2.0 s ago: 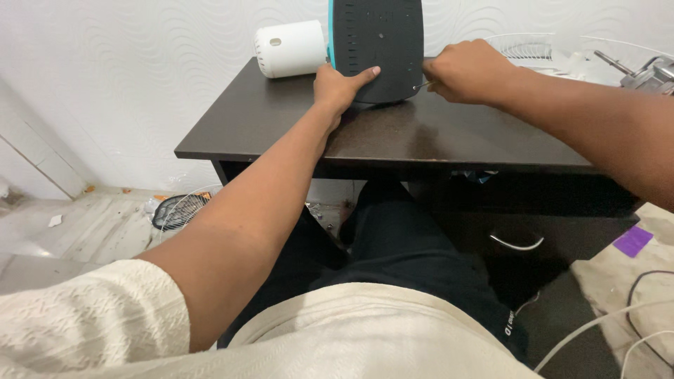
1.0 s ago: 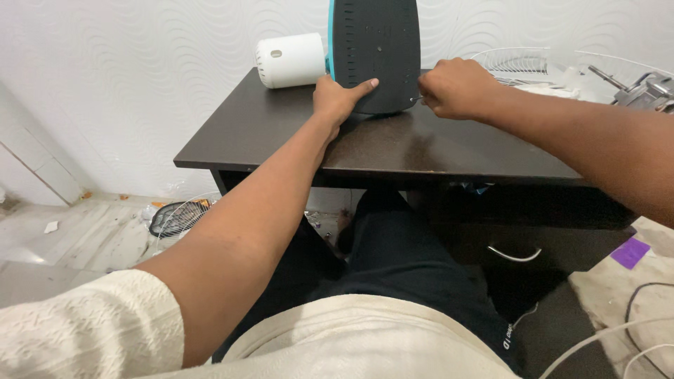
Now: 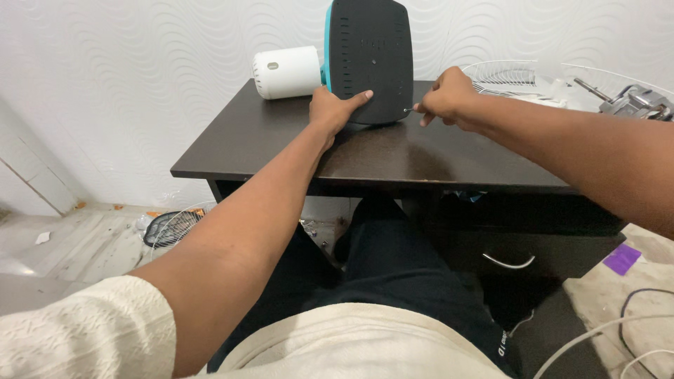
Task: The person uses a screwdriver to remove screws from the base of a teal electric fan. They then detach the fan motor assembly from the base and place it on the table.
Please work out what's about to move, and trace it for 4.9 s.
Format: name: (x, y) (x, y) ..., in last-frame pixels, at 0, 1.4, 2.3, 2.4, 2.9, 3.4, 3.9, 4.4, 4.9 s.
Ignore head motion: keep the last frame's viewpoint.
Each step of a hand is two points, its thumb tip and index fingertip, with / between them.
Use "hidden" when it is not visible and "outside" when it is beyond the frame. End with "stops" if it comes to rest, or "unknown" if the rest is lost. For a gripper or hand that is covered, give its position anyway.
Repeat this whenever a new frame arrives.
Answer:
yellow-handled screwdriver: (416, 108) (387, 125) (366, 120) (367, 119) (419, 98) (437, 94) (448, 91) (451, 93) (459, 92)
small silver screw: (405, 109) hidden hidden hidden (414, 115) (356, 128) (310, 108) (312, 118) (311, 100)
small silver screw: hidden (359, 118) (355, 117) (356, 116) (352, 109) (312, 61) (308, 48) (304, 36) hidden
left hand: (370, 97)/(353, 94) (358, 85)/(362, 94) (361, 86)/(364, 96) (361, 88)/(362, 99) (359, 77)/(354, 96) (326, 52)/(314, 60) (327, 27)/(309, 30) (331, 86)/(295, 73) (324, 49)/(308, 52)
right hand: (416, 105)/(427, 110) (380, 127)/(382, 121) (370, 121)/(372, 123) (369, 118)/(373, 119) (424, 100)/(421, 108) (434, 98)/(437, 103) (442, 94)/(446, 99) (444, 94)/(447, 104) (451, 91)/(453, 107)

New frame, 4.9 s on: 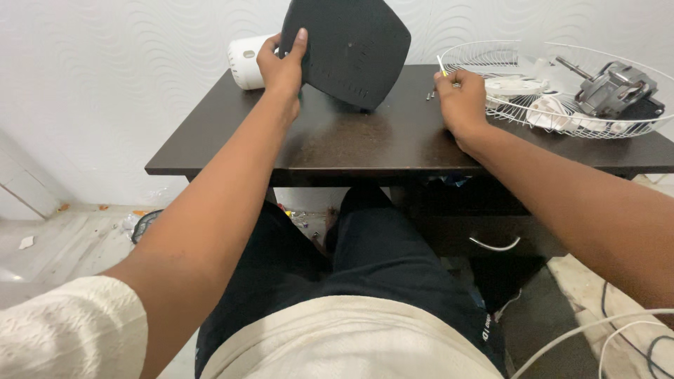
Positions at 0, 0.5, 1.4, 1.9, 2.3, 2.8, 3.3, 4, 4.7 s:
yellow-handled screwdriver: (444, 74) (442, 85) (429, 85) (430, 77) (407, 83) (387, 82) (396, 78) (391, 77) (389, 78)
small silver screw: (294, 89) (292, 71) (290, 56) (278, 25) (278, 25) (277, 26) (277, 26) (280, 23) (290, 18)
small silver screw: (429, 97) (429, 97) (415, 98) (408, 99) (376, 105) (371, 100) (365, 96) stops
left hand: (303, 34)/(288, 38) (323, 63)/(306, 60) (334, 74)/(316, 71) (305, 47)/(295, 45) (348, 73)/(337, 70) (350, 66)/(343, 66) (348, 73)/(340, 69) (351, 73)/(341, 69) (356, 77)/(339, 70)
right hand: (436, 73)/(439, 89) (438, 97)/(444, 89) (428, 97)/(442, 93) (410, 95)/(414, 98) (379, 105)/(386, 104) (361, 100)/(369, 100) (370, 96)/(371, 89) (368, 97)/(370, 92) (369, 96)/(374, 95)

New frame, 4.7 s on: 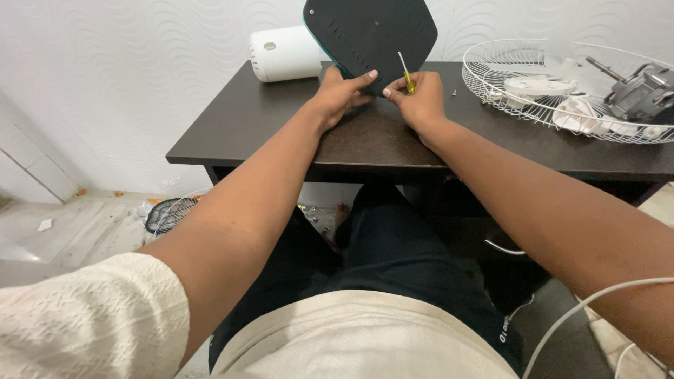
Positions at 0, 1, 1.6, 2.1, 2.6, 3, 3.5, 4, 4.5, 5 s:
teal fan body with black base and white motor housing: (352, 42) (341, 46) (339, 47) (340, 49) (347, 48) (347, 45) (346, 41) (342, 42) stops
yellow-handled screwdriver: (406, 76) (394, 91) (402, 94) stops
right hand: (386, 92)/(391, 92) (399, 97)/(402, 89) (396, 96)/(400, 88) (395, 98)/(399, 90) (401, 92)/(404, 94) (397, 94)/(408, 100) (396, 95)/(410, 102) (399, 95)/(411, 100) (398, 95)/(411, 101) (399, 96)/(411, 92)

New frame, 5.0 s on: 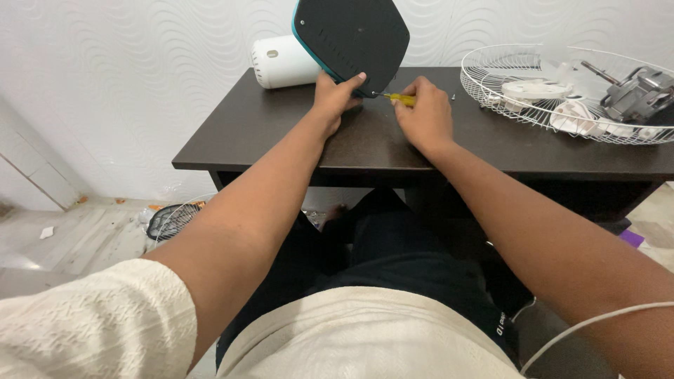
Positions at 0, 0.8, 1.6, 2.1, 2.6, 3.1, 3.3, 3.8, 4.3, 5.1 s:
small silver screw: (302, 22) (306, 19) (314, 13) (319, 12) (321, 11) (319, 10) (315, 11) (325, 9) (308, 14) (291, 23)
right hand: (395, 99)/(407, 96) (394, 96)/(406, 106) (392, 108)/(408, 94) (386, 100)/(401, 106) (388, 107)/(399, 99) (384, 105)/(402, 111) (386, 110)/(398, 101) (383, 105)/(394, 110) (387, 98)/(393, 120) (395, 91)/(401, 98)

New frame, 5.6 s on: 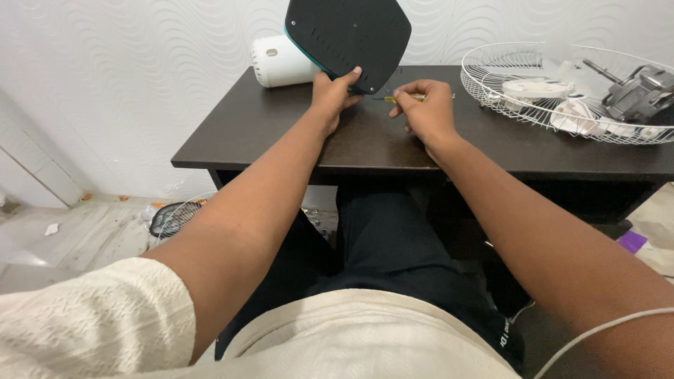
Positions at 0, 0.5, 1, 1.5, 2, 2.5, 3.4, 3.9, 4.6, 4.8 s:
teal fan body with black base and white motor housing: (335, 43) (335, 42) (338, 43) (347, 45) (346, 49) (344, 55) (343, 56) (337, 55) stops
yellow-handled screwdriver: (398, 98) (401, 94) (396, 99) (386, 105) (392, 110) (453, 82) (439, 95) (420, 87) (427, 79) (439, 72)
small silver screw: (293, 23) (294, 23) (303, 16) (322, 8) (324, 4) hidden hidden hidden hidden hidden
small silver screw: (371, 88) (372, 90) (374, 94) (372, 102) (370, 103) (360, 103) (351, 99) (348, 99) stops
small silver screw: (454, 96) (454, 96) (454, 96) (454, 96) (454, 96) (454, 96) (418, 96) (399, 96) (408, 88) (415, 87)
left hand: (358, 69)/(346, 68) (358, 71)/(348, 68) (362, 70)/(352, 70) (365, 74)/(356, 75) (366, 73)/(358, 78) (360, 69)/(338, 71) (350, 67)/(330, 69) (394, 92)/(394, 76) (407, 82)/(406, 84) (413, 87)/(414, 85)
right hand: (398, 94)/(396, 97) (395, 90)/(392, 88) (388, 101)/(393, 96) (381, 104)/(387, 103) (393, 115)/(403, 110) (462, 99)/(457, 81) (450, 101)/(446, 95) (404, 99)/(404, 99) (408, 91)/(412, 94) (413, 88)/(419, 73)

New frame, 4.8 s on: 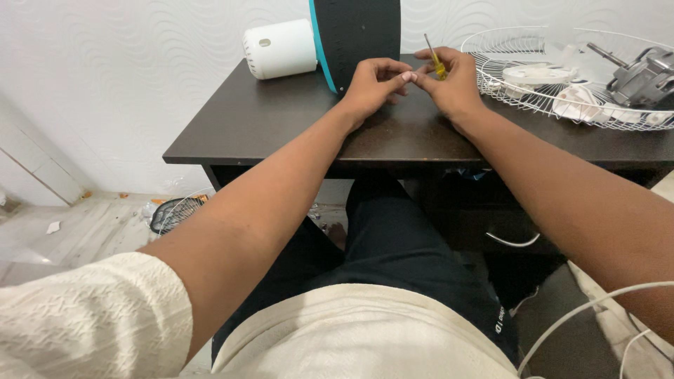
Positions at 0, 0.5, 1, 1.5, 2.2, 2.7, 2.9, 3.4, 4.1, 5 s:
teal fan body with black base and white motor housing: (332, 45) (332, 45) (332, 45) (332, 45) (345, 43) (370, 44) (371, 42) (374, 42) stops
yellow-handled screwdriver: (436, 60) (423, 69) (422, 70) (420, 72) (437, 60) (435, 62) (431, 66) (421, 74) (416, 80) (403, 93)
small silver screw: (341, 88) hidden hidden hidden hidden (344, 60) (343, 51) (348, 43) (351, 44) (353, 41)
small silver screw: (412, 76) (407, 73) (403, 75) hidden hidden hidden hidden (404, 96) hidden hidden
left hand: (410, 76)/(411, 74) (403, 70)/(402, 62) (400, 73)/(396, 58) (365, 50)/(355, 32) (362, 63)/(332, 45) (357, 43)/(341, 38) (360, 41)/(355, 55) (374, 58)/(360, 57) (377, 59)/(362, 58) (380, 60)/(361, 59)
right hand: (410, 77)/(416, 61) (410, 76)/(419, 72) (403, 77)/(410, 68) (411, 79)/(415, 71) (419, 77)/(423, 73) (415, 82)/(419, 77) (412, 89)/(416, 82) (407, 98)/(411, 90) stops

